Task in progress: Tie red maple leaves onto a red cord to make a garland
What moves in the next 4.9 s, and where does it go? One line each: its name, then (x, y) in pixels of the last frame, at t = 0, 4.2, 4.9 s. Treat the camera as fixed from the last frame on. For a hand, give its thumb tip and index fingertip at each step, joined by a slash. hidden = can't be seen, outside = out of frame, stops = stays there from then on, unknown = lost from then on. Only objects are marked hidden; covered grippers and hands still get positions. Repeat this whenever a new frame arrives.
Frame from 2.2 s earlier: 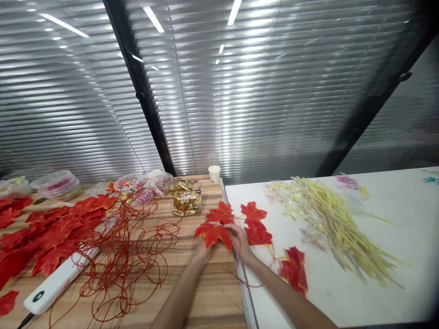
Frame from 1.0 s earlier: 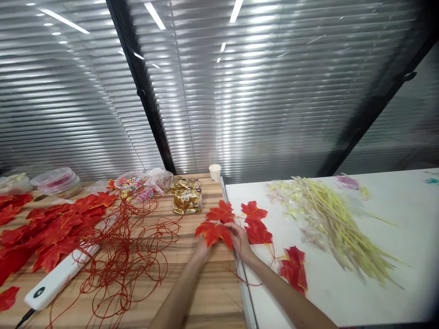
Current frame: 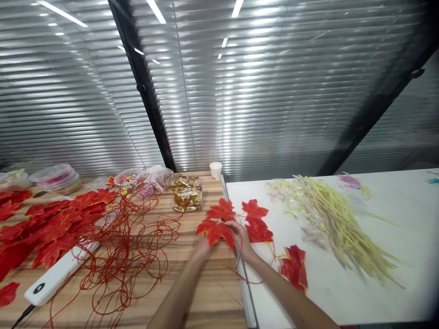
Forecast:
red cord garland with maple leaves: (232, 226) (233, 227) (244, 218)
right hand: (224, 229)/(223, 227) (224, 232)/(221, 232) (242, 216)/(244, 215)

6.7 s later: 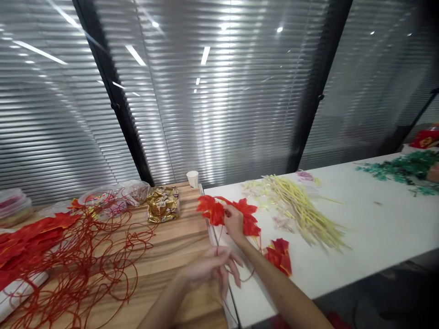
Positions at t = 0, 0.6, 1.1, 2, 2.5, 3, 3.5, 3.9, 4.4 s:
red cord garland with maple leaves: (230, 214) (239, 212) (237, 215) (236, 222) (235, 222) (229, 220) (225, 222) (225, 223) (224, 219)
left hand: (230, 251)/(239, 268) (217, 248)/(224, 250) (260, 297)/(251, 290) (177, 256)/(177, 263) (183, 242)/(186, 245) (191, 239)/(193, 245) (195, 250)/(195, 256) (193, 250)/(196, 253) (72, 278)/(82, 273)
right hand: (224, 213)/(220, 211) (243, 199)/(242, 201) (237, 207)/(233, 208) (224, 216)/(221, 216) (223, 218)/(215, 209) (197, 244)/(187, 239) (196, 242)/(194, 248) (194, 242)/(198, 254) (192, 245)/(200, 257)

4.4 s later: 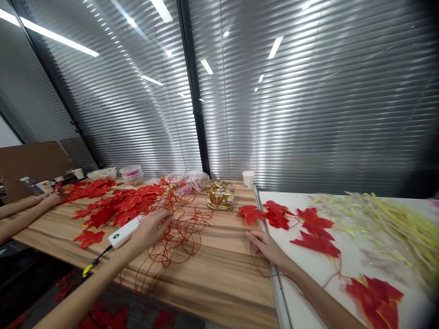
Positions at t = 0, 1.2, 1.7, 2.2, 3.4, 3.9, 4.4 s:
red cord garland with maple leaves: (285, 220) hidden hidden (278, 212) (284, 217) stops
bunch of loose red maple leaves: (141, 198) hidden (136, 200) (156, 170) (202, 200) (205, 203) (204, 205)

